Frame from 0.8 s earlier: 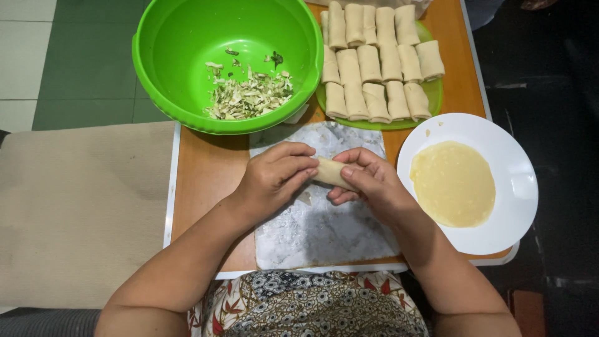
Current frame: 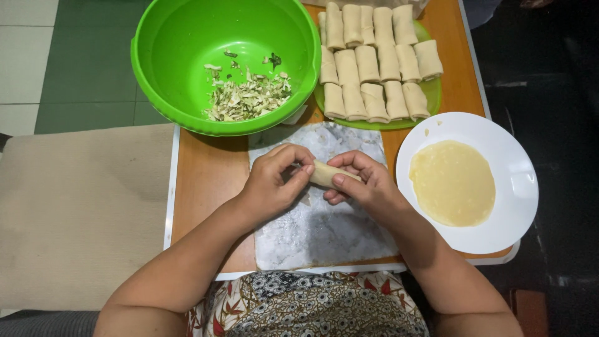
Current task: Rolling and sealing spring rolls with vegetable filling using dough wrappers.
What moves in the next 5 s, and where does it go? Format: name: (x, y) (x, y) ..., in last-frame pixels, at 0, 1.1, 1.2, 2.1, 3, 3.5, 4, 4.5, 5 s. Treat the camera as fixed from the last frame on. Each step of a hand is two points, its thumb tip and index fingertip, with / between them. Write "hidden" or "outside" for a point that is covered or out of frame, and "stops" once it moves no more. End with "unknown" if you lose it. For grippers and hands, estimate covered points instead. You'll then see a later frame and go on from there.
left hand: (311, 169)/(309, 166) (318, 182)/(325, 169) (317, 181)/(325, 169) (314, 174)/(322, 171) (313, 175)/(324, 162) (318, 183)/(325, 165) (320, 179)/(328, 166) (313, 166)/(327, 167) (315, 184)/(333, 165)
right hand: (337, 177)/(330, 167) (334, 182)/(328, 171) (334, 184)/(329, 172) (333, 183)/(329, 172) (335, 181)/(334, 167) (337, 171)/(335, 167) (326, 183)/(334, 172) (342, 164)/(331, 167) (331, 176)/(336, 172)

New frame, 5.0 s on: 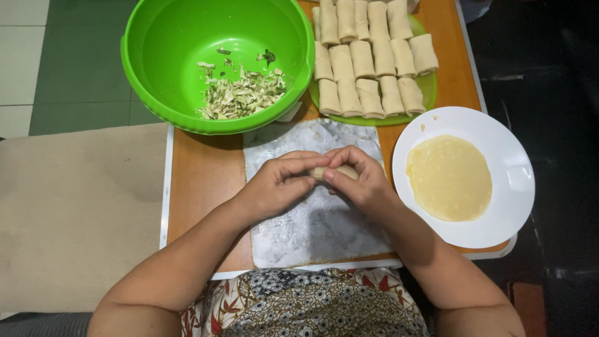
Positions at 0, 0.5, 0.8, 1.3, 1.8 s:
pale spring roll: (334, 174) (334, 175) (334, 175) (330, 170) (320, 165)
left hand: (311, 183)/(330, 163) (315, 180)/(330, 166) (307, 163)/(328, 163) (313, 167)/(326, 154) (310, 174)/(313, 156)
right hand: (328, 175)/(332, 170) (323, 182)/(334, 170) (326, 182)/(332, 168) (356, 150)/(337, 151) (335, 178)/(333, 150)

